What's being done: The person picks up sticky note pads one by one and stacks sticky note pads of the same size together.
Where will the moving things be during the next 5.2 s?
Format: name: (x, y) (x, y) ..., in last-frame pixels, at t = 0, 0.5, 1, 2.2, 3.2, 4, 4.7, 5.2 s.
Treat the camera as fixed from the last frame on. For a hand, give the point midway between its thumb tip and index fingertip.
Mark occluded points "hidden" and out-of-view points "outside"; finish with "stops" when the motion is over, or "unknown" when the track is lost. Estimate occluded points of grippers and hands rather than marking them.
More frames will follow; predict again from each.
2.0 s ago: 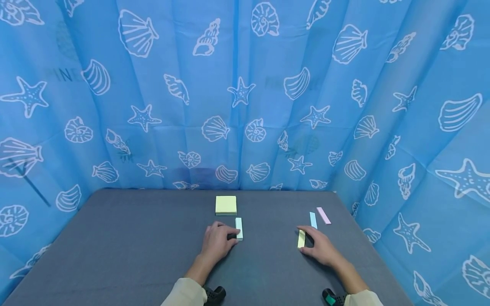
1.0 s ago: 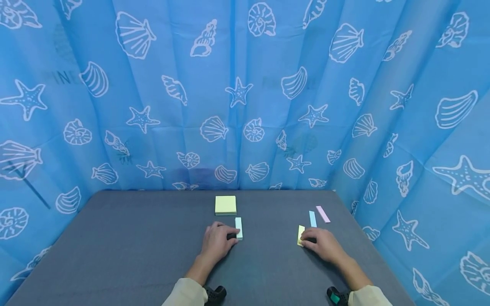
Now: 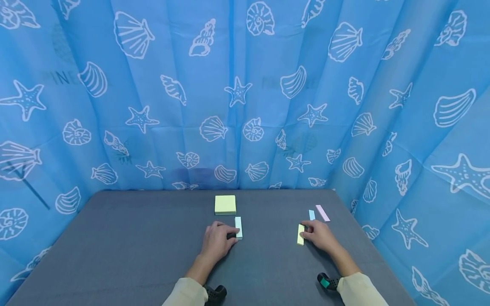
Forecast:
narrow yellow sticky note pad: (301, 235) (302, 235) (297, 232) (245, 222) (240, 224) stops
right hand: (306, 230) (308, 231) (302, 224) (251, 215) (244, 217) (242, 219) (267, 214) (301, 214)

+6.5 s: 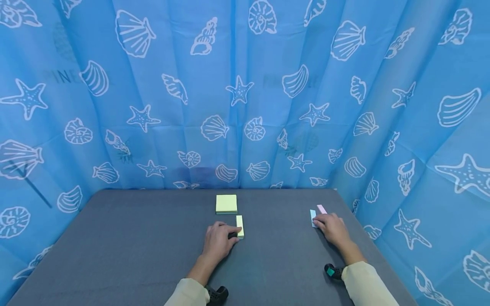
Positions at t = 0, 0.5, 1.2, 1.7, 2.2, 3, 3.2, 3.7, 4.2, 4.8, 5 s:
narrow blue sticky note pad: (314, 218) (314, 219) (314, 219) (314, 219) (312, 220) (284, 213) (274, 214) (261, 217) (253, 220) (243, 221) (242, 222)
right hand: (319, 222) (319, 222) (318, 216) (319, 215) (317, 215) (289, 207) (279, 208) (266, 210) (257, 213) (249, 213) (247, 215)

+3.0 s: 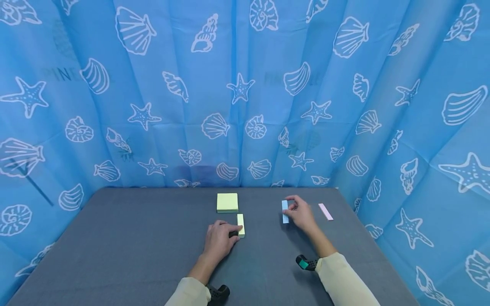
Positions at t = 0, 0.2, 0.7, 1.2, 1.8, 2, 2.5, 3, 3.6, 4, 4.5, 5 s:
narrow blue sticky note pad: (285, 212) (275, 213) (262, 215) (253, 219) (244, 219) (243, 221) stops
right hand: (290, 206) (280, 206) (266, 209) (258, 212) (250, 212) (248, 213) (246, 215) (246, 216) (246, 216) (256, 214) (282, 212) (310, 210)

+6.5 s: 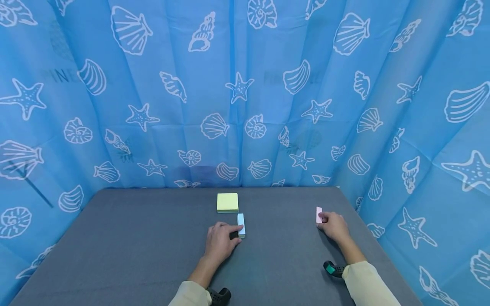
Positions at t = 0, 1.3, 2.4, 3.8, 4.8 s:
narrow pink sticky note pad: (319, 215) (319, 213) (319, 214) (312, 212) (276, 216)
right hand: (324, 220) (325, 218) (325, 210) (318, 207) (282, 209)

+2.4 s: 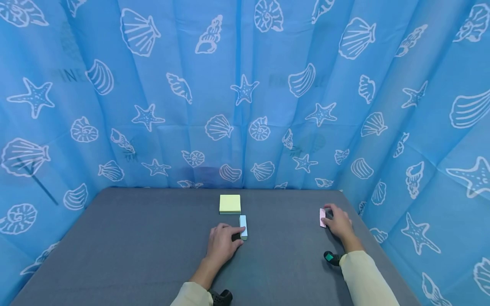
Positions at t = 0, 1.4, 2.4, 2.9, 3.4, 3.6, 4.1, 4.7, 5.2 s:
narrow pink sticky note pad: (322, 218) (315, 215) (279, 218) (261, 219) (248, 220) (248, 221) (245, 224) stops
right hand: (328, 213) (321, 210) (285, 212) (266, 212) (252, 213) (252, 214) (249, 218) stops

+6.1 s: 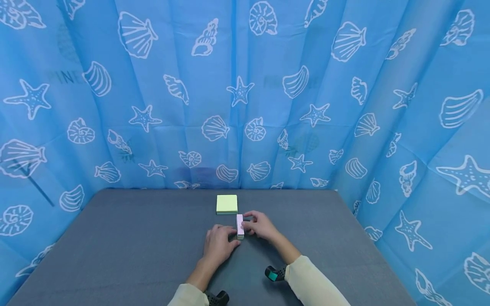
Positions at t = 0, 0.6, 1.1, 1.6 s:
right hand: (247, 221) (250, 241) stops

